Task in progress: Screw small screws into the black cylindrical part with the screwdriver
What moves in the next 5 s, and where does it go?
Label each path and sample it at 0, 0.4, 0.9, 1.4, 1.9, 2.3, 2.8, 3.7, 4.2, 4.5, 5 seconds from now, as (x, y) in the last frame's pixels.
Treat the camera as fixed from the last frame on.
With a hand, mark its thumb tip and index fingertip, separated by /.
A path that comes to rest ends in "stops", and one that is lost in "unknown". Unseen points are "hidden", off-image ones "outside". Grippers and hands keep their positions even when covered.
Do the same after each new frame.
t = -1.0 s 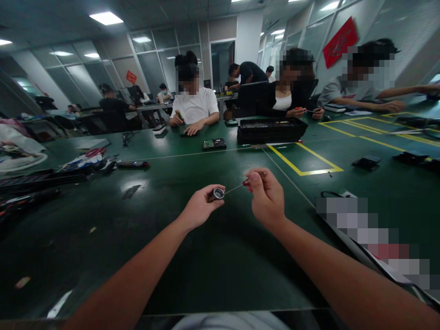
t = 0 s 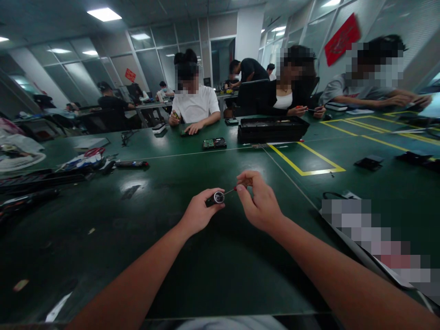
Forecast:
right hand: (238, 187)/(236, 180) (237, 185)/(232, 183) (239, 182)/(236, 175) (248, 172)/(244, 178) (236, 179)/(239, 188) (231, 186)/(233, 187) (232, 185)/(229, 191) (233, 185)/(230, 186) (244, 175)/(241, 182) (245, 175)/(241, 180) (244, 178)/(241, 183)

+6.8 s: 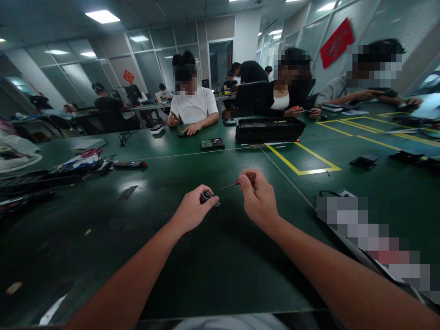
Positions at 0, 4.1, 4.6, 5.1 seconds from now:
right hand: (242, 176)/(239, 179) (232, 180)/(231, 185) (232, 181)/(231, 185) (234, 177)/(232, 181)

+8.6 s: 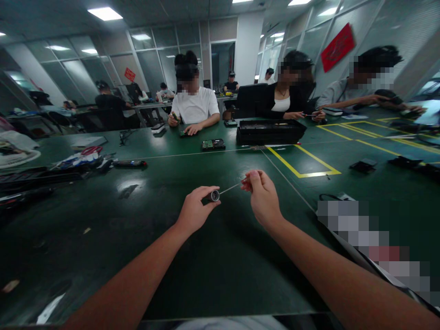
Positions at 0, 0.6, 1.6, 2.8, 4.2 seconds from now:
small red-handled screwdriver: (242, 182) (235, 187) (233, 187) (235, 187) (236, 189)
right hand: (251, 170)/(245, 176) (236, 179)/(236, 184) (236, 182)/(236, 178) (238, 179)/(237, 181) (238, 182)/(237, 186)

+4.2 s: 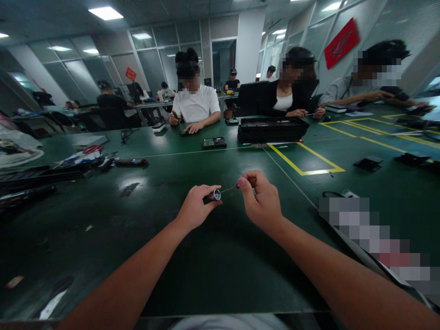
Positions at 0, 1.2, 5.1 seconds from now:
small red-handled screwdriver: (238, 186) (244, 178) (237, 176)
small round metal insert: (218, 194) (231, 198) hidden
left hand: (220, 202)/(222, 187) (226, 197)/(224, 196) (82, 202)/(85, 188)
right hand: (240, 179)/(239, 184) (248, 173)/(246, 176) (239, 179)/(237, 174)

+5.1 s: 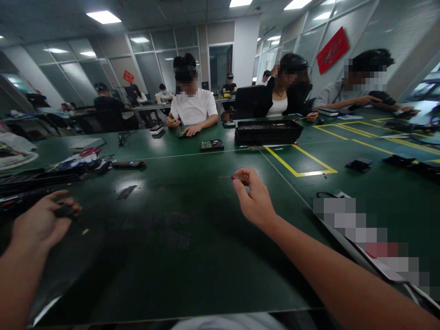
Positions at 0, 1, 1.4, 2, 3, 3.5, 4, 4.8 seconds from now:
small red-handled screwdriver: (234, 178) (242, 185) (234, 188) (232, 190) (237, 182) (236, 184) (233, 184) (233, 187)
black cylindrical part with silver rim: (65, 212) (217, 198) (215, 197) (212, 197) stops
left hand: (79, 204)/(83, 191) (224, 207)/(224, 192) (222, 205)/(223, 191) (217, 202)/(219, 189) stops
right hand: (236, 180)/(234, 175) (248, 175)/(244, 178) (233, 182)/(236, 184) (232, 181)/(231, 188) (243, 172)/(240, 177) (240, 173)/(237, 179) (233, 176)/(235, 182) (233, 181)/(233, 185)

